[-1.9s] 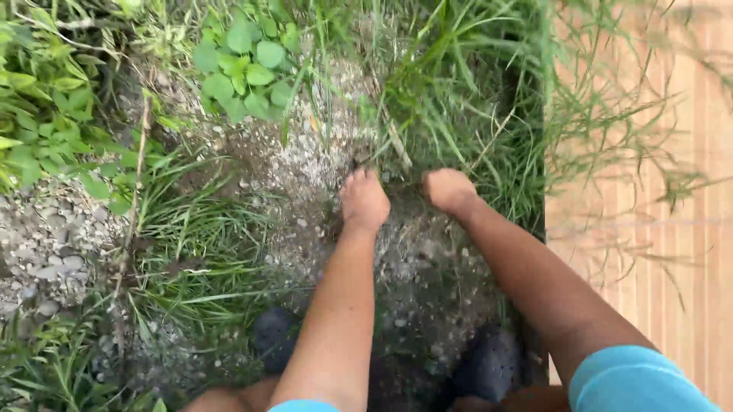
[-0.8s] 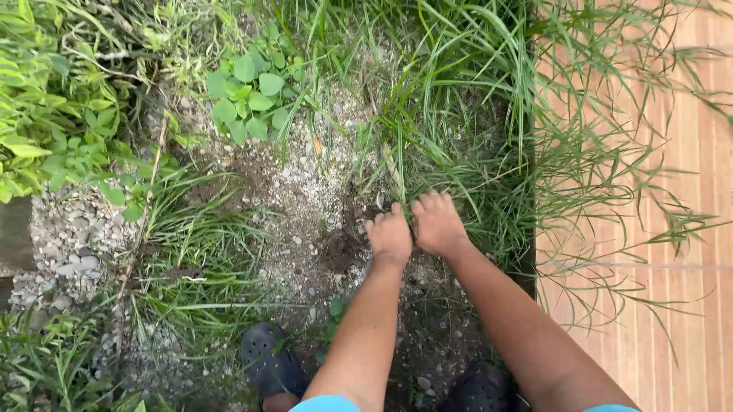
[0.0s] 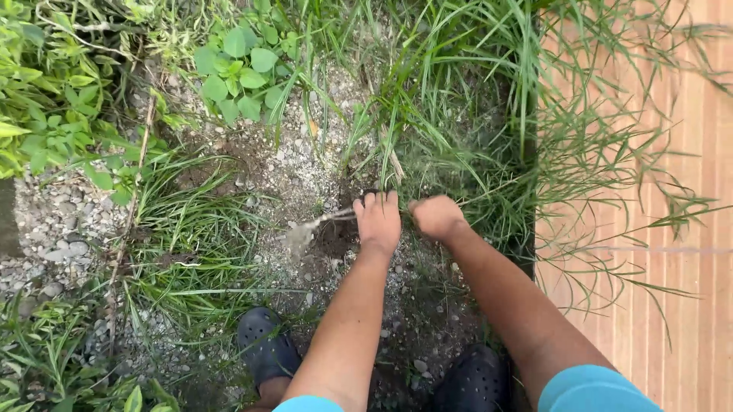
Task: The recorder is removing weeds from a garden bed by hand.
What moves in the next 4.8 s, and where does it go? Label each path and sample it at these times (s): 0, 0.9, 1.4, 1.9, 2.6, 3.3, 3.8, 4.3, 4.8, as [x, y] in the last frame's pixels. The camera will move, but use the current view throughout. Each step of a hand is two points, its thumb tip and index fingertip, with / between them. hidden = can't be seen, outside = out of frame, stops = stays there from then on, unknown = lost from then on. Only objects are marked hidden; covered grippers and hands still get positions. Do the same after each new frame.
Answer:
dry weed stalk with roots: [369, 209] [334, 174] [99, 250] [131, 244] stops
left hand: [388, 207]/[390, 200] [365, 188]/[361, 193] [132, 233]/[130, 228] [186, 213]/[158, 189] [347, 200]/[349, 194] [352, 168]/[346, 171] [176, 190]/[155, 180] [294, 224]/[298, 179] [304, 221]/[303, 193]
right hand: [421, 216]/[420, 214] [379, 199]/[393, 200] [170, 239]/[137, 205] [200, 216]/[195, 209] [410, 222]/[414, 220] [398, 201]/[415, 160] [345, 221]/[346, 207] [347, 210]/[344, 208] [322, 194]/[328, 193]

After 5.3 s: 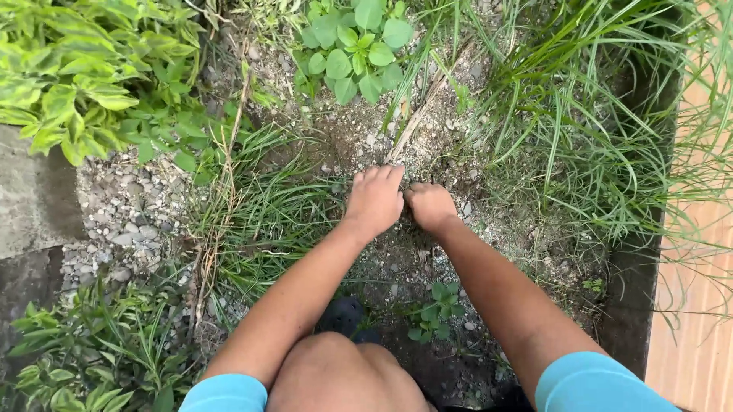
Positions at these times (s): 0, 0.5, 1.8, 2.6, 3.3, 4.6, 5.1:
clump of long grass: [607, 189] [607, 189] [607, 189] [607, 189] [627, 186] [626, 212] [601, 186]
left hand: [397, 195]/[400, 168] [391, 195]/[389, 170] [313, 213]/[298, 207] [560, 208]/[575, 183] [560, 227]/[548, 192] [617, 239]/[620, 206] [567, 213]/[574, 190]
right hand: [416, 203]/[414, 202] [427, 171]/[426, 172] [327, 208]/[329, 204] [576, 221]/[589, 190] [600, 211]/[600, 204] [581, 252]/[580, 252] [558, 221]/[608, 209]

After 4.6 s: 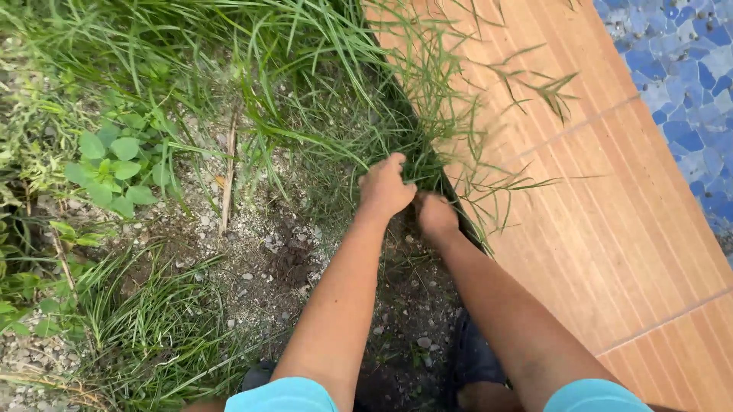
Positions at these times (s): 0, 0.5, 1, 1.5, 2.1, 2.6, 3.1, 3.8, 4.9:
clump of long grass: [412, 160] [386, 149] [369, 140] [369, 144] [359, 156] [362, 155] [365, 159] [361, 164] [243, 162]
left hand: [413, 187]/[403, 159] [377, 185]/[370, 163] [367, 191]/[364, 177] [355, 183]/[359, 177] [334, 189]/[334, 192] [354, 188]/[353, 191] [365, 194]/[361, 184] [351, 190]/[353, 183] [217, 207]/[212, 203]
right hand: [420, 204]/[424, 203] [389, 189]/[416, 159] [380, 170]/[380, 158] [391, 179]/[390, 176] [371, 197]/[371, 191] [382, 222]/[389, 184] [392, 185]/[395, 199] [392, 210]/[395, 205] [229, 225]/[221, 214]

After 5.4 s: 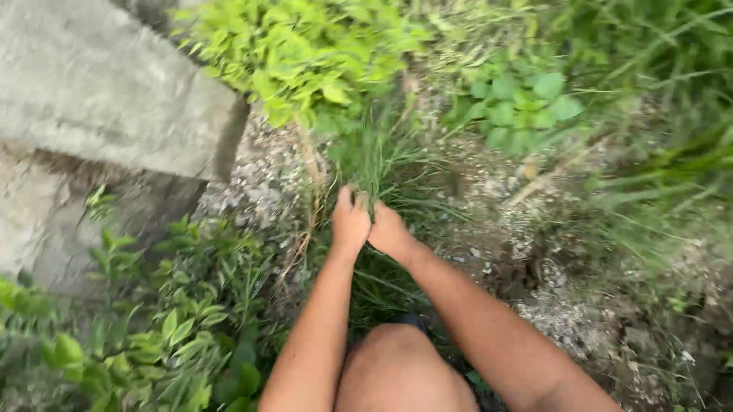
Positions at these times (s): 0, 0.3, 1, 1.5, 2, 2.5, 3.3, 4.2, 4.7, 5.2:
clump of long grass: [372, 166] [358, 170] [355, 211] stops
tuft of fine grass: hidden hidden hidden [630, 299] [630, 299] [630, 299] [630, 299] [613, 339] [614, 338] [645, 283]
left hand: [363, 194]/[357, 186] [354, 204]/[344, 179] [584, 260]/[582, 258] [665, 351]/[686, 328] [645, 350]/[653, 317] [656, 371]/[655, 336] [645, 369]/[631, 338] [586, 381]/[580, 381] [590, 382]/[582, 384] [619, 321]/[619, 321]
right hand: [360, 218]/[363, 203] [363, 228]/[365, 212] [594, 295]/[595, 286] [664, 381]/[661, 351] [638, 366]/[653, 354] [648, 390]/[644, 390] [639, 377]/[633, 370] [653, 378]/[647, 380] [626, 378]/[617, 390] [660, 309]/[644, 327]

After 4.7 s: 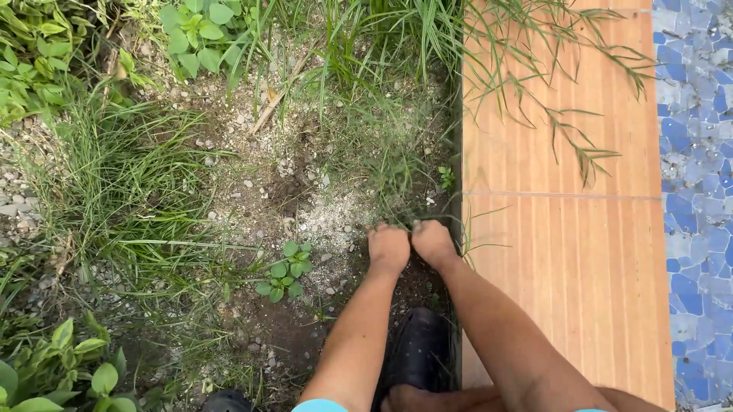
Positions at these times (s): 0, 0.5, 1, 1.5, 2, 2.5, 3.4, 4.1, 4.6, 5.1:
tuft of fine grass: [401, 195] [374, 133] [263, 151] [31, 177] hidden hidden hidden hidden hidden hidden
left hand: [398, 238]/[396, 243] [380, 177]/[383, 177] [251, 144]/[269, 158] [80, 190]/[19, 196] [315, 192]/[302, 163] [326, 174]/[307, 149] [315, 162]/[301, 140] [327, 151]/[319, 133] stops
right hand: [416, 221]/[419, 234] [383, 149]/[386, 171] [265, 190]/[259, 182] [212, 202]/[211, 189] [358, 173]/[337, 153] [346, 165]/[346, 147] [361, 154]/[365, 158] [336, 157]/[343, 150] [347, 152]/[355, 151] [350, 161]/[359, 164]

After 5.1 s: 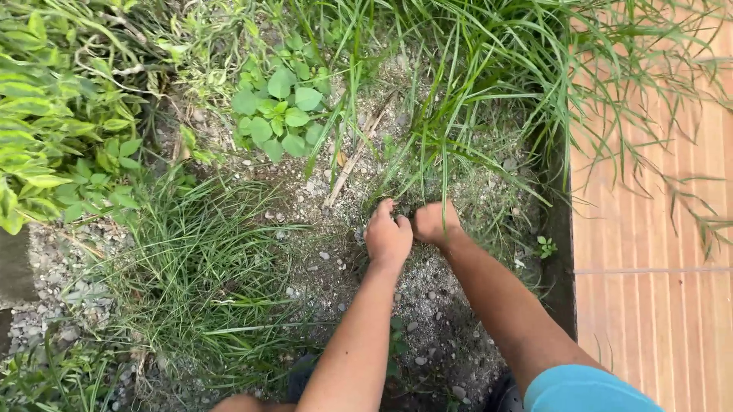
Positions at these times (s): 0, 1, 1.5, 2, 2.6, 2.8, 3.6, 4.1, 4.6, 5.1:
handful of thin grass: [424, 189] [432, 187] [427, 190] [427, 186] [444, 193] [448, 187] [441, 185] [425, 179] [268, 206] [177, 282]
left hand: [400, 214]/[389, 198] [400, 215]/[389, 199] [397, 211]/[390, 198] [397, 210]/[391, 201] [421, 209]/[431, 192] [439, 200]/[436, 197] [438, 197]/[433, 200] [422, 190]/[422, 189] [267, 215]/[276, 208] [155, 275]/[183, 282]
right hand: [419, 219]/[427, 220] [431, 203]/[436, 208] [430, 213]/[435, 212] [429, 201]/[436, 207] [438, 220]/[444, 222] [444, 205]/[454, 212] [437, 202]/[442, 215] [424, 193]/[425, 192] [262, 219]/[261, 228] [180, 280]/[185, 257]

